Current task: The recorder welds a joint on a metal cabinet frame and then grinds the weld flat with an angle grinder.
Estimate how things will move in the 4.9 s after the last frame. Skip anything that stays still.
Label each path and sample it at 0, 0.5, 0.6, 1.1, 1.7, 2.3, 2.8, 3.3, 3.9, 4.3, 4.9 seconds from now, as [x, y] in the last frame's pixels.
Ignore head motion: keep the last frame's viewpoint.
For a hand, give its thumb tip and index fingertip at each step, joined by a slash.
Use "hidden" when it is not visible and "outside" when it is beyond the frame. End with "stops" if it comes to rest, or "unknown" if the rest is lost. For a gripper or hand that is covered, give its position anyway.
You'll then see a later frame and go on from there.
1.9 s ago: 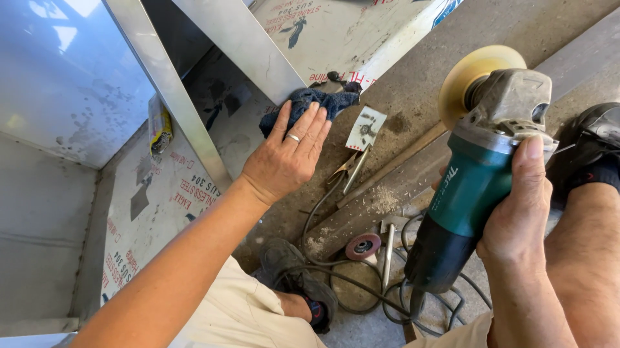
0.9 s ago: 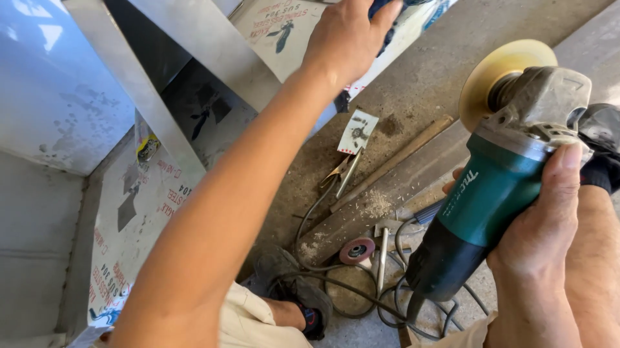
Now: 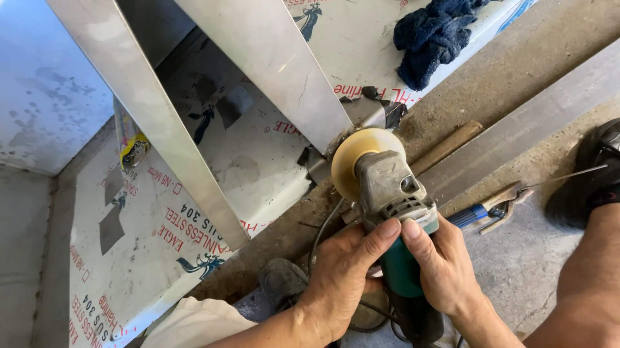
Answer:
green angle grinder: [399, 230] [395, 232] [394, 229] [394, 231] [399, 227] [400, 206] [395, 202] [401, 197] [402, 193] [392, 209] [394, 211]
left hand: [384, 224]/[403, 234] [384, 226]/[399, 236] [383, 227]/[397, 233] [378, 228]/[398, 236] [387, 233]/[399, 226] [399, 223]/[402, 195] [394, 223]/[393, 192] [394, 219]/[394, 192] [396, 218]/[397, 194] [392, 223]/[392, 204] [394, 226]/[392, 202]
right hand: [408, 226]/[394, 218] [407, 228]/[389, 219] [406, 229]/[390, 219] [400, 234]/[390, 223] [407, 232]/[399, 212] [409, 213]/[406, 183] [403, 215]/[396, 184] [405, 210]/[398, 183] [405, 211]/[398, 185] stops

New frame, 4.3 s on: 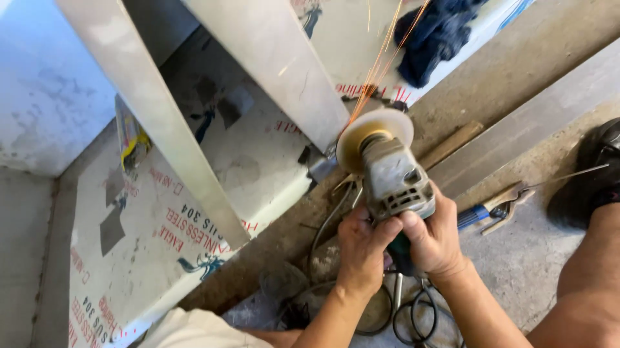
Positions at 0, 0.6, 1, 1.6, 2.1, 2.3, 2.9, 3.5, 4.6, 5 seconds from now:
green angle grinder: [399, 204] [401, 206] [376, 245] [374, 234] [378, 229] [376, 234] [380, 221] stops
left hand: [399, 218]/[398, 200] [402, 220]/[399, 197] [387, 261]/[383, 235] [382, 245]/[376, 225] [384, 242]/[380, 222] [383, 245]/[378, 224] [386, 237]/[382, 220] [386, 235]/[377, 219] [377, 228]/[382, 216] [377, 229]/[382, 216]
right hand: [410, 209]/[404, 176] [411, 210]/[406, 177] [385, 245]/[374, 224] [384, 235]/[367, 223] [390, 231]/[369, 218] [388, 234]/[370, 218] [391, 228]/[372, 220] [396, 227]/[377, 221] stops

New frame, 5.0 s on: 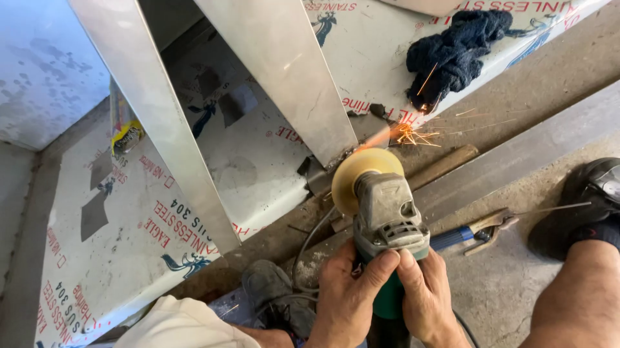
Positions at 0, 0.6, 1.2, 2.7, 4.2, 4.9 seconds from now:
green angle grinder: [389, 246] [387, 245] [387, 244] [387, 242] [405, 246] [395, 239]
left hand: [388, 252]/[391, 236] [388, 253]/[388, 236] [389, 254]/[390, 237] [387, 255]/[386, 237] [399, 251]/[403, 233] [393, 244]/[398, 230]
right hand: [404, 251]/[385, 238] [400, 250]/[383, 236] [401, 250]/[382, 236] [400, 251]/[382, 237] [413, 248]/[402, 233] [405, 240]/[392, 230]

